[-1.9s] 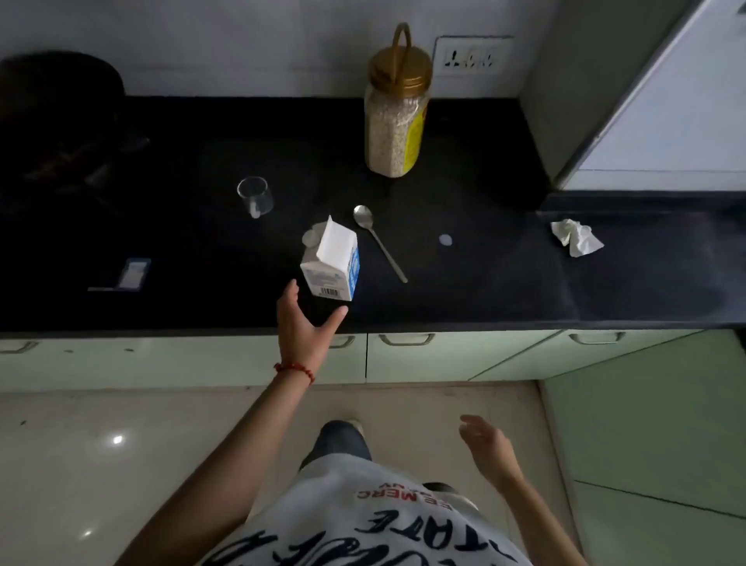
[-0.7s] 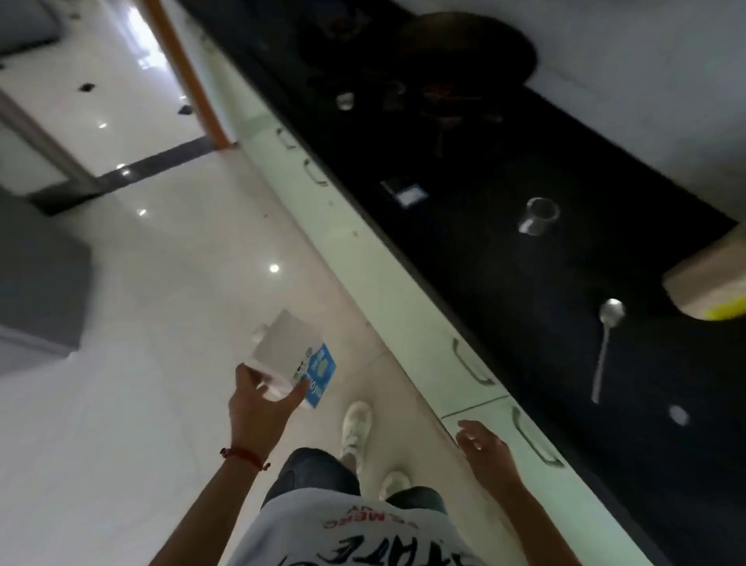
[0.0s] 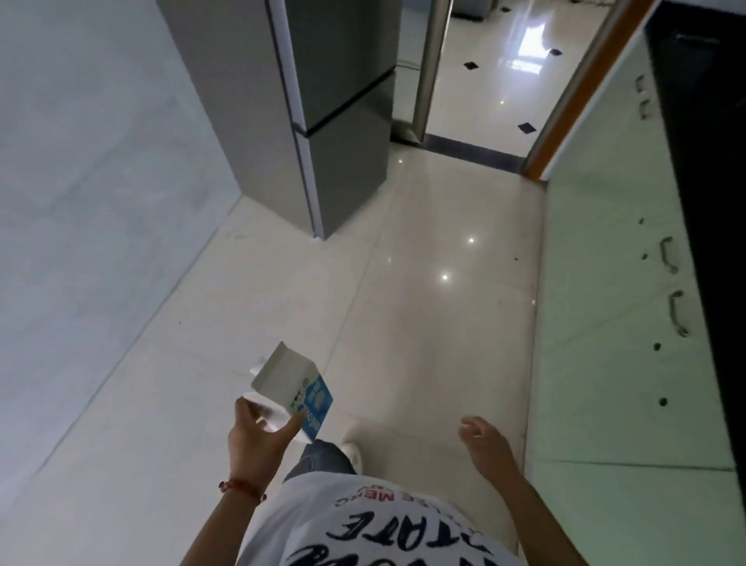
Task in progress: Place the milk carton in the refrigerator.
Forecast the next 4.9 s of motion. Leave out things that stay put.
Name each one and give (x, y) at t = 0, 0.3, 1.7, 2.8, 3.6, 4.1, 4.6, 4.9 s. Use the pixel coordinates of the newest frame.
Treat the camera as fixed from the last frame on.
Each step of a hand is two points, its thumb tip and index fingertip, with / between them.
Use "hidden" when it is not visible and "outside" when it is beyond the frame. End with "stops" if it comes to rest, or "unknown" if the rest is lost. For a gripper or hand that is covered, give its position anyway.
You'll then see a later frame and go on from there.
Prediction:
white and blue milk carton: (291, 391) (276, 323) (213, 94) (280, 95) (405, 24) (442, 44) (452, 71) (438, 75)
gray upper refrigerator door: (340, 56) (340, 56) outside outside outside outside outside outside
left hand: (306, 409)/(270, 409) (284, 317)/(252, 320) (205, 28)/(181, 15) (268, 15)/outside outside outside outside outside
right hand: (461, 430)/(460, 423) (426, 353)/(426, 351) outside outside outside outside outside outside

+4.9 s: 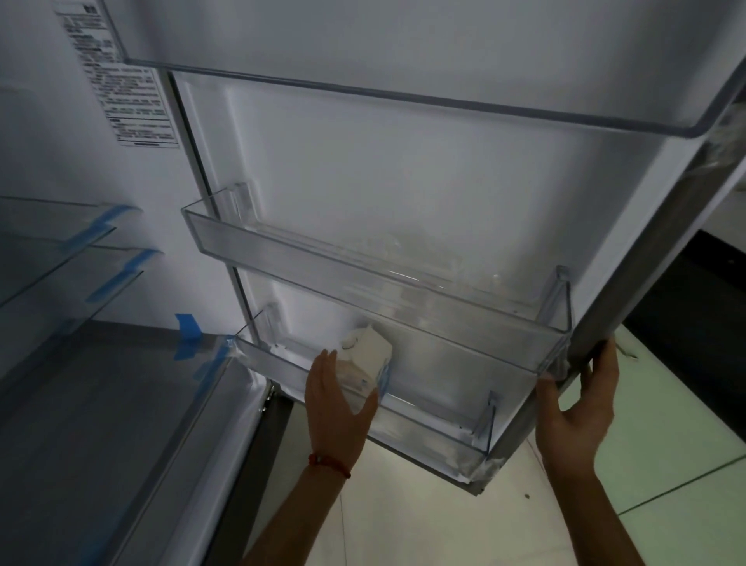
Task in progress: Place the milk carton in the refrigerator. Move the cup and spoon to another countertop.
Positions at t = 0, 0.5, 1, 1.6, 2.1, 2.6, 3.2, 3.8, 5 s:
white and blue milk carton: (364, 362) (290, 381) (290, 381) (290, 381) hidden hidden hidden hidden hidden
gray upper refrigerator door: (425, 222) (422, 229) (406, 297) (62, 500) outside outside outside hidden hidden
left hand: (381, 386)/(335, 347) (427, 443)/(422, 425) (342, 507)/(338, 476) outside outside outside outside outside outside
right hand: (543, 370)/(601, 330) (565, 391)/(600, 348) (573, 489)/(599, 426) outside outside outside outside unknown

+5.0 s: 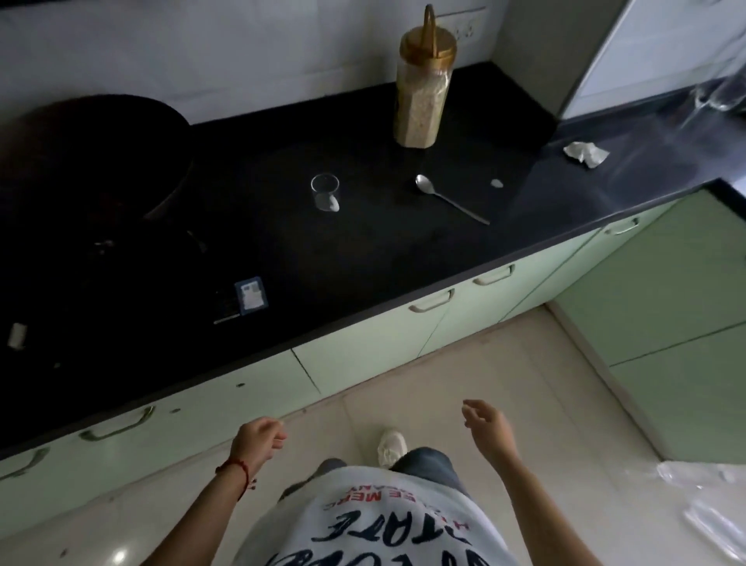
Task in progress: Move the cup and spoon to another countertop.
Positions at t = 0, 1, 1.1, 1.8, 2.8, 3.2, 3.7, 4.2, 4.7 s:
small clear cup with handle: (325, 191) (326, 188) (333, 188) (470, 222) (485, 204) (438, 179) (323, 356) outside outside
long metal spoon: (449, 200) (449, 200) (449, 200) (449, 200) (419, 215) (387, 236) (333, 483) outside outside
left hand: (280, 424)/(287, 431) (285, 377)/(294, 381) (297, 369)/(307, 373) (405, 186)/(400, 188) (389, 186)/(386, 194) (337, 232)/(341, 236) (277, 565)/(287, 550) outside outside
right hand: (462, 408)/(459, 404) (332, 197)/(329, 208) (341, 199)/(338, 209) (472, 243)/(460, 252) (488, 227)/(478, 232) (449, 194)/(447, 206) (351, 356)/(363, 369) outside outside

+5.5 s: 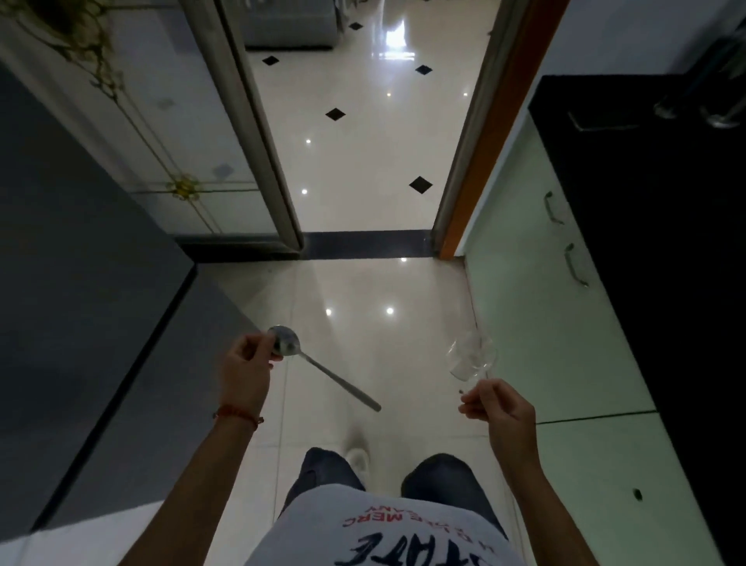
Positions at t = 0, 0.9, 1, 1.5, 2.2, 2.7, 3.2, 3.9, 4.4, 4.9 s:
small clear cup with handle: (472, 356) (596, 167) (606, 162) (655, 154) outside outside stops
long metal spoon: (323, 368) (495, 150) (511, 133) (597, 91) (676, 110) (688, 102) outside outside outside outside
left hand: (272, 333)/(277, 340) (471, 116)/(474, 121) (488, 103)/(492, 106) (589, 69)/(593, 64) (659, 84)/(666, 83) (667, 81)/(674, 79) (735, 38)/(738, 37) outside outside outside
right hand: (480, 382)/(467, 396) (592, 191)/(582, 188) (599, 185)/(591, 180) (639, 171)/(626, 166) outside outside/(742, 161) (740, 164)/(745, 172) (700, 169)/(699, 180) (702, 169)/(698, 180) (699, 170)/(692, 182)

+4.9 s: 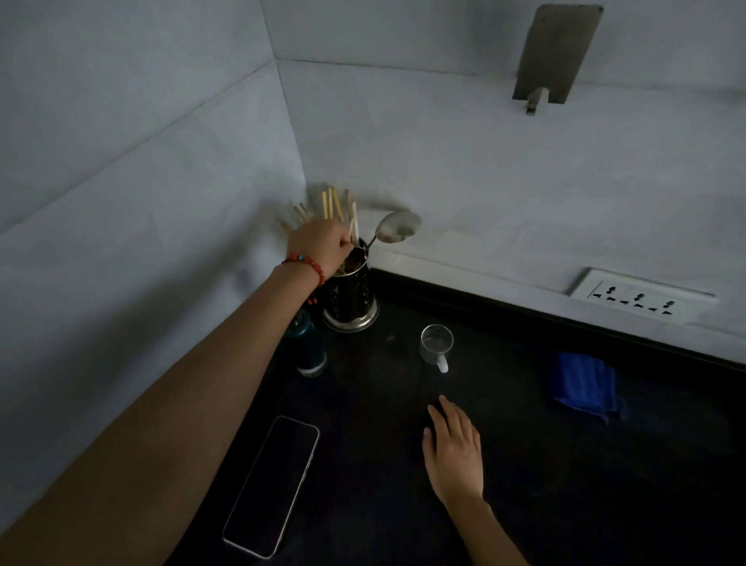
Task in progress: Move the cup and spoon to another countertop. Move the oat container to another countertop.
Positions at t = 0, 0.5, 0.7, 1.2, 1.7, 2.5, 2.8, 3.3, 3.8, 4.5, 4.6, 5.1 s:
left hand: (349, 239)/(344, 245) (412, 420)/(412, 406) (421, 481)/(428, 467) outside outside unknown
right hand: (427, 434)/(427, 425) (465, 491)/(472, 462) outside outside unknown

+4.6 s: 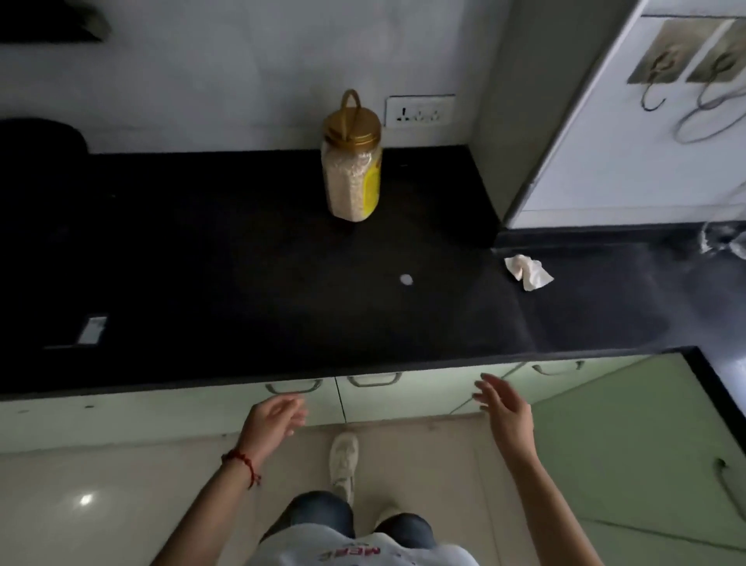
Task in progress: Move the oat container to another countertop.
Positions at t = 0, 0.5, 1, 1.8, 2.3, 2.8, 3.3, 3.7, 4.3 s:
oat jar with gold lid and yellow label: (352, 167) (352, 167) (352, 170) (354, 186) (352, 188) (321, 186) (149, 310) outside outside
left hand: (300, 399)/(306, 402) (307, 242)/(310, 240) (357, 186)/(329, 173) (361, 202)/(326, 174) (359, 178)/(328, 178) (309, 152)/(299, 170) (84, 303)/(97, 306) outside outside
right hand: (480, 385)/(476, 377) (417, 229)/(412, 222) (386, 133)/(379, 136) (378, 180)/(362, 159) (372, 164)/(368, 150) (340, 151)/(336, 128) (146, 278)/(144, 245) outside outside

